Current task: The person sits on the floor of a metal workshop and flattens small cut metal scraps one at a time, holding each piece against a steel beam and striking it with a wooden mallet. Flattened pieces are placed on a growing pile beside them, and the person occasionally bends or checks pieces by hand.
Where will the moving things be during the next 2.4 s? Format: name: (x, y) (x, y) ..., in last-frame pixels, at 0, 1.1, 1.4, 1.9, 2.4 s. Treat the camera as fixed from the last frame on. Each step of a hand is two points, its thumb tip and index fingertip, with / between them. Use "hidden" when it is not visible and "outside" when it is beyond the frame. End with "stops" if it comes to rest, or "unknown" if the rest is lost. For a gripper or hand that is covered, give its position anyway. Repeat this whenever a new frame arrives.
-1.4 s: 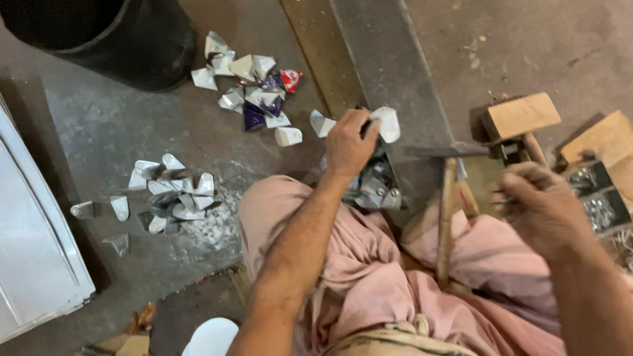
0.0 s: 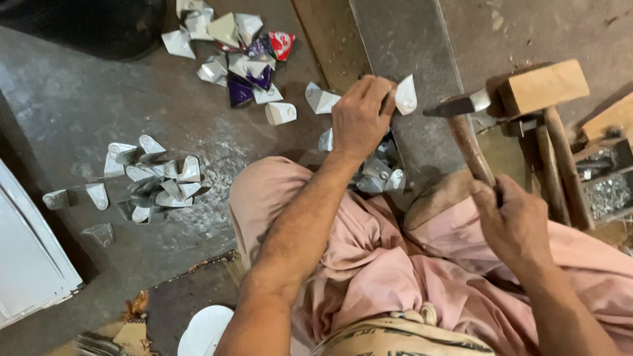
steel hammer with wooden handle: (472, 150) (465, 142) (462, 146) (454, 139) (627, 157)
folded silver metal piece: (405, 95) (405, 95) (405, 94) (401, 94) (355, 70)
left hand: (396, 91)/(388, 89) (396, 94)/(390, 90) (396, 93)/(390, 89) (387, 86)/(388, 79) (363, 65)/(354, 42)
right hand: (478, 186)/(484, 194) (458, 173)/(478, 180) (468, 167)/(467, 198) (463, 168)/(470, 181) outside

